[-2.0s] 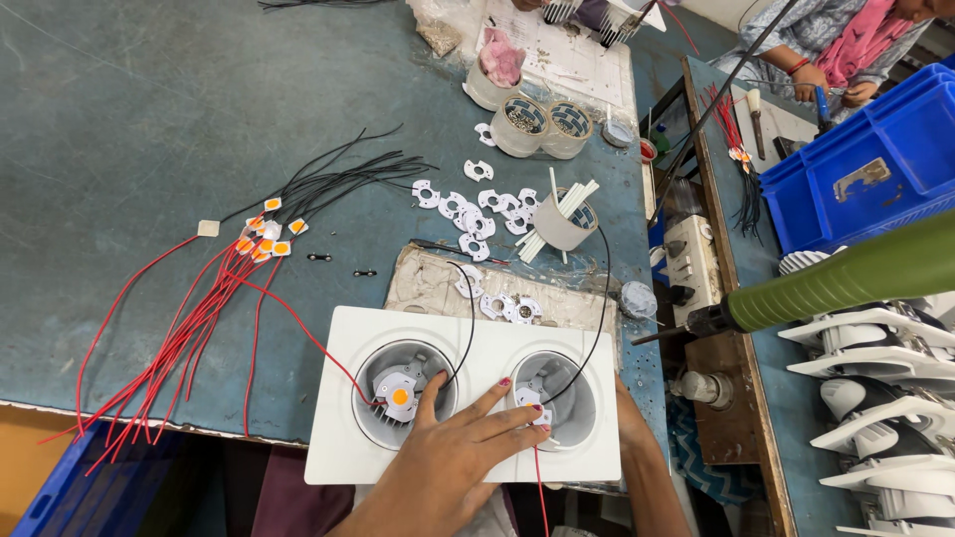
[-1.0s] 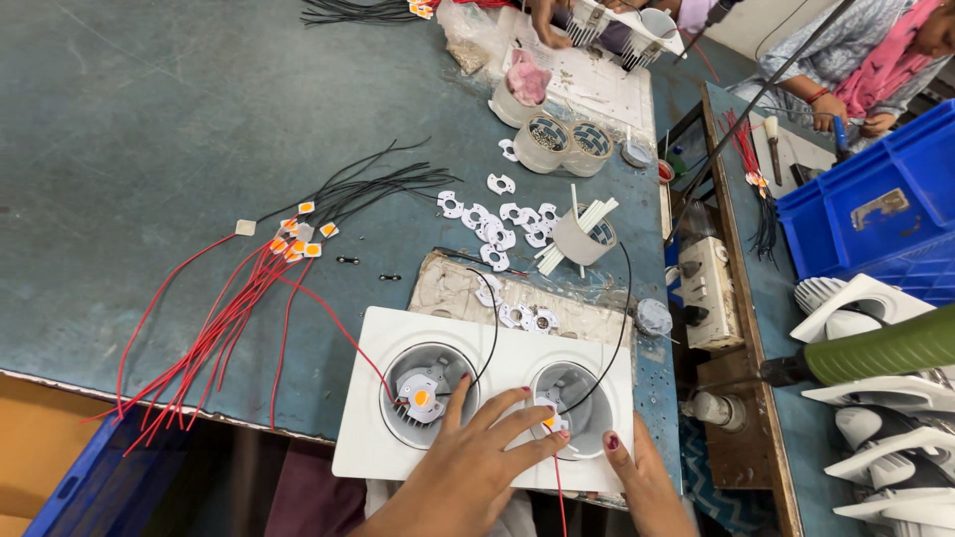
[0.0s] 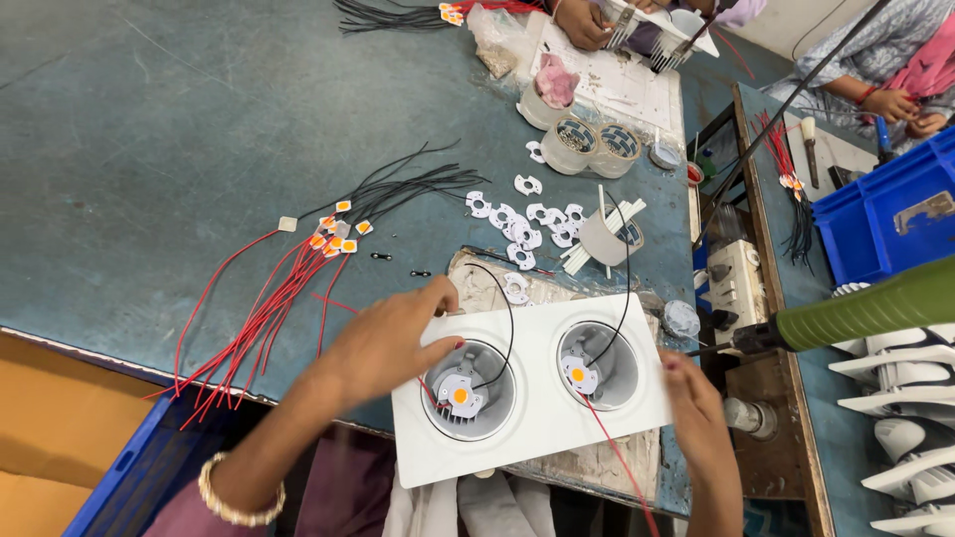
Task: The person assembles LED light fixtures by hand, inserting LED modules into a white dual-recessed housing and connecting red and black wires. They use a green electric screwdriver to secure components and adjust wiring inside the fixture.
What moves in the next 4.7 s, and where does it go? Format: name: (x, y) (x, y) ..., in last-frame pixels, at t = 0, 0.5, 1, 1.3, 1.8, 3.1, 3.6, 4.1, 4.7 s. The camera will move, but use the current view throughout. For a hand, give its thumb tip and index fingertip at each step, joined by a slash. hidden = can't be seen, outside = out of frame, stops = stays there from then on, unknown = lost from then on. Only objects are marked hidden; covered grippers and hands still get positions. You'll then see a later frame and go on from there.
thin black metal tool: hidden hidden (701, 458) (595, 418) (523, 343) (492, 362) stops
left hand: (451, 351)/(445, 315) (459, 355)/(473, 330) (456, 351)/(471, 316) (455, 349)/(470, 302) (456, 346)/(472, 298) (457, 335)/(480, 300) (457, 335)/(479, 309) (455, 335)/(468, 302) (455, 326)/(469, 302)
right hand: (663, 370)/(649, 359) (667, 455)/(678, 451) (711, 471)/(690, 446) (614, 436)/(599, 431) (522, 365)/(513, 368) (492, 374)/(494, 357) (485, 374)/(486, 358) stops

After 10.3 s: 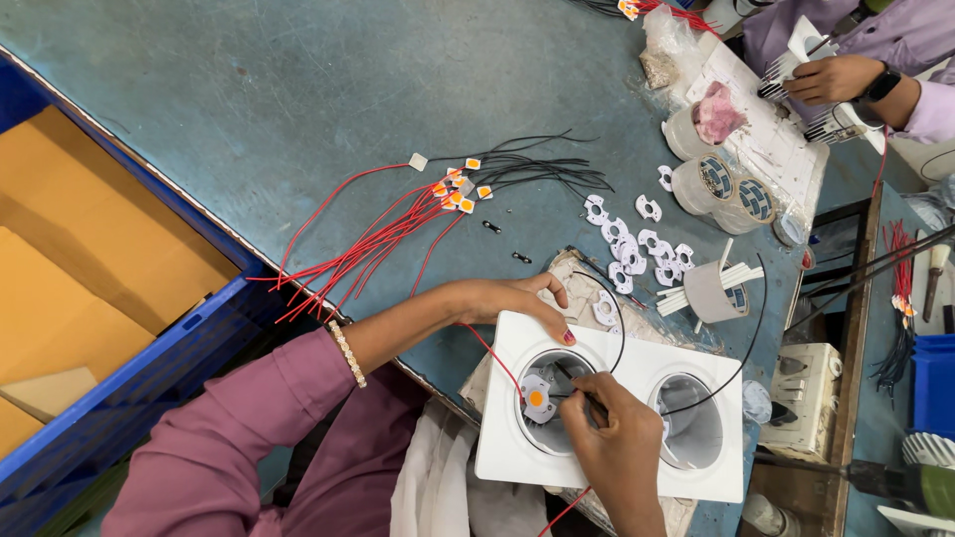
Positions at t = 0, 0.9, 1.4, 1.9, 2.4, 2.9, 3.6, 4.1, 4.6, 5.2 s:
white dual-recessed light housing: (615, 407) (614, 408) (613, 408) (610, 410) (611, 409) (611, 410) (563, 409) (517, 385) (522, 369) (574, 413)
thin black metal tool: (582, 391) (581, 393) (583, 392) (582, 397) (583, 397) (582, 396) (559, 411) hidden hidden (572, 408)
left hand: (562, 337)/(565, 310) (564, 340)/(576, 308) (566, 339)/(580, 321) (573, 341)/(588, 330) (574, 343)/(590, 331) (578, 345)/(593, 336) (548, 344)/(560, 334) (499, 325)/(515, 316) (513, 306)/(525, 296) (557, 345)/(567, 336)
right hand: (574, 395)/(579, 383) (573, 396)/(578, 384) (573, 396)/(579, 385) (574, 398)/(579, 386) (573, 397)/(579, 387) (573, 398)/(579, 386) (548, 406)/(556, 402) (531, 401)/(539, 408) (517, 400)/(531, 404) (563, 404)/(568, 400)

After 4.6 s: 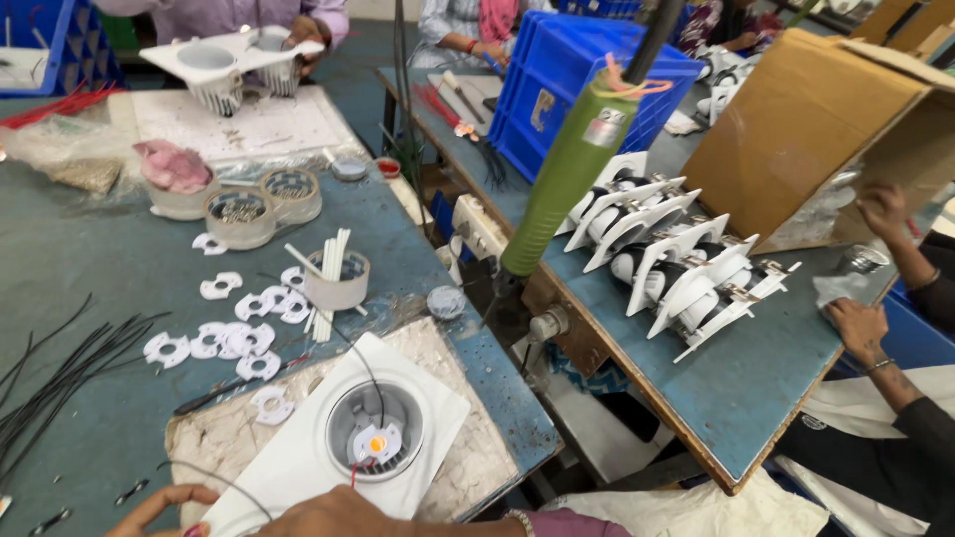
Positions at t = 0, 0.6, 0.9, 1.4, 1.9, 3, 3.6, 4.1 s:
white dual-recessed light housing: (316, 485) (348, 487) stops
thin black metal tool: hidden outside (306, 514) (397, 485) (420, 488) (418, 475) (422, 504) (405, 514)
left hand: (215, 484)/(227, 453) (225, 511)/(247, 471) (203, 526)/(185, 503) outside outside outside outside outside
right hand: outside outside (309, 521)/(302, 517) (408, 480)/(391, 484) (434, 483)/(415, 489) (431, 473)/(418, 476) (434, 498)/(423, 496) (418, 510)/(407, 510)

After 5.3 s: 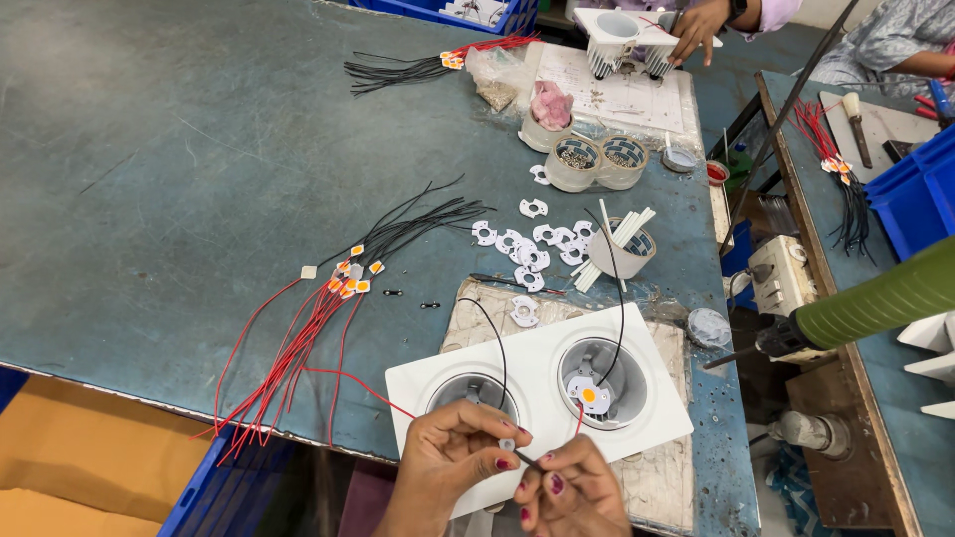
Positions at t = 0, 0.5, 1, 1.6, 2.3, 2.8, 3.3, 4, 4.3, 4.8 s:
thin black metal tool: (543, 471) (527, 470) (526, 473) (531, 472) (539, 465) (531, 474) (531, 467) (516, 512) (741, 461) (685, 420)
small gray plastic piece: (506, 445) (498, 443) (491, 435) (500, 437) (514, 433) (518, 445) (461, 399) (396, 347) (372, 328) hidden
left hand: (509, 459)/(505, 436) (506, 458)/(498, 436) (500, 449)/(482, 431) (501, 449)/(483, 437) (510, 446)/(500, 435) (514, 461)/(527, 440) (522, 478)/(535, 476) (389, 394)/(398, 374) (361, 338)/(374, 317) (448, 362)/(455, 362)
right hand: (556, 481)/(549, 468) (541, 487)/(537, 468) (537, 480)/(535, 465) (540, 479)/(539, 466) (557, 477)/(552, 464) (536, 486)/(521, 472) (546, 498)/(521, 446) (544, 534)/(529, 524) (728, 476)/(725, 463) (700, 450)/(716, 428)

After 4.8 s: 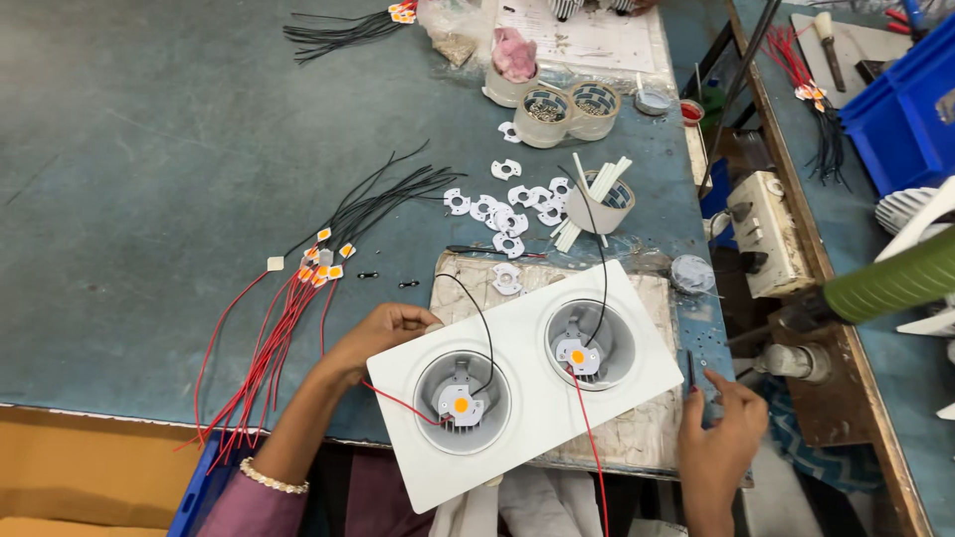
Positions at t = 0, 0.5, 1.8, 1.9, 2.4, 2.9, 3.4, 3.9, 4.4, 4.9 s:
left hand: (437, 338)/(445, 337) (448, 359)/(460, 351) (451, 361)/(458, 358) (449, 359)/(459, 357) (457, 346)/(478, 346) (452, 359)/(476, 349) (453, 365)/(471, 354) (452, 362)/(473, 348) (455, 365)/(467, 355) (407, 375)/(429, 368)
right hand: (694, 395)/(708, 372) (548, 382)/(545, 361) (542, 385)/(541, 363) (542, 384)/(541, 363) (542, 386)/(541, 364) (542, 385)/(540, 363) (542, 385)/(541, 364) (543, 384)/(542, 363) stops

